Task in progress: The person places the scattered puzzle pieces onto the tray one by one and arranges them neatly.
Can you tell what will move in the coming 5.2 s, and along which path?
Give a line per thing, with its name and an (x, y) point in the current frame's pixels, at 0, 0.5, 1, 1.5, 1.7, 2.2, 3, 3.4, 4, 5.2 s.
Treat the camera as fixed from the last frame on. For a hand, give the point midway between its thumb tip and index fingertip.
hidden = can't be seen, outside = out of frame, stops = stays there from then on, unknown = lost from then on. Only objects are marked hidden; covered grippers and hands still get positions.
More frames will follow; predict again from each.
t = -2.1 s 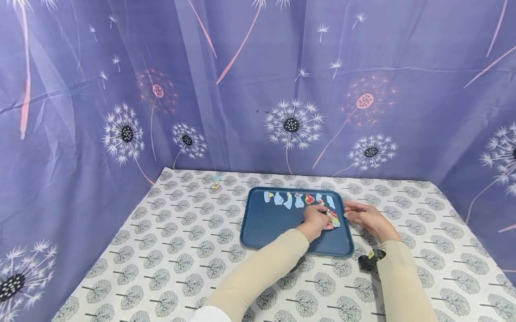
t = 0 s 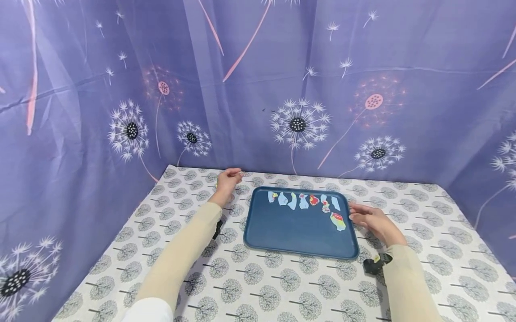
light blue and yellow puzzle piece: hidden hidden hidden (219, 180) (218, 182) (220, 182) (226, 180) (239, 180) (268, 187) (317, 211)
left hand: (243, 173) (225, 173) (221, 177) (221, 182) (221, 182) (223, 183) (228, 177) (241, 177) (269, 188) (318, 209)

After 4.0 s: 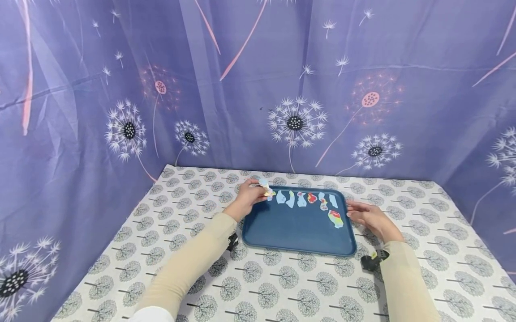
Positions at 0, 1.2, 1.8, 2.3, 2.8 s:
light blue and yellow puzzle piece: (266, 186) (314, 209) (317, 217) stops
left hand: (267, 186) (316, 207) (320, 214) stops

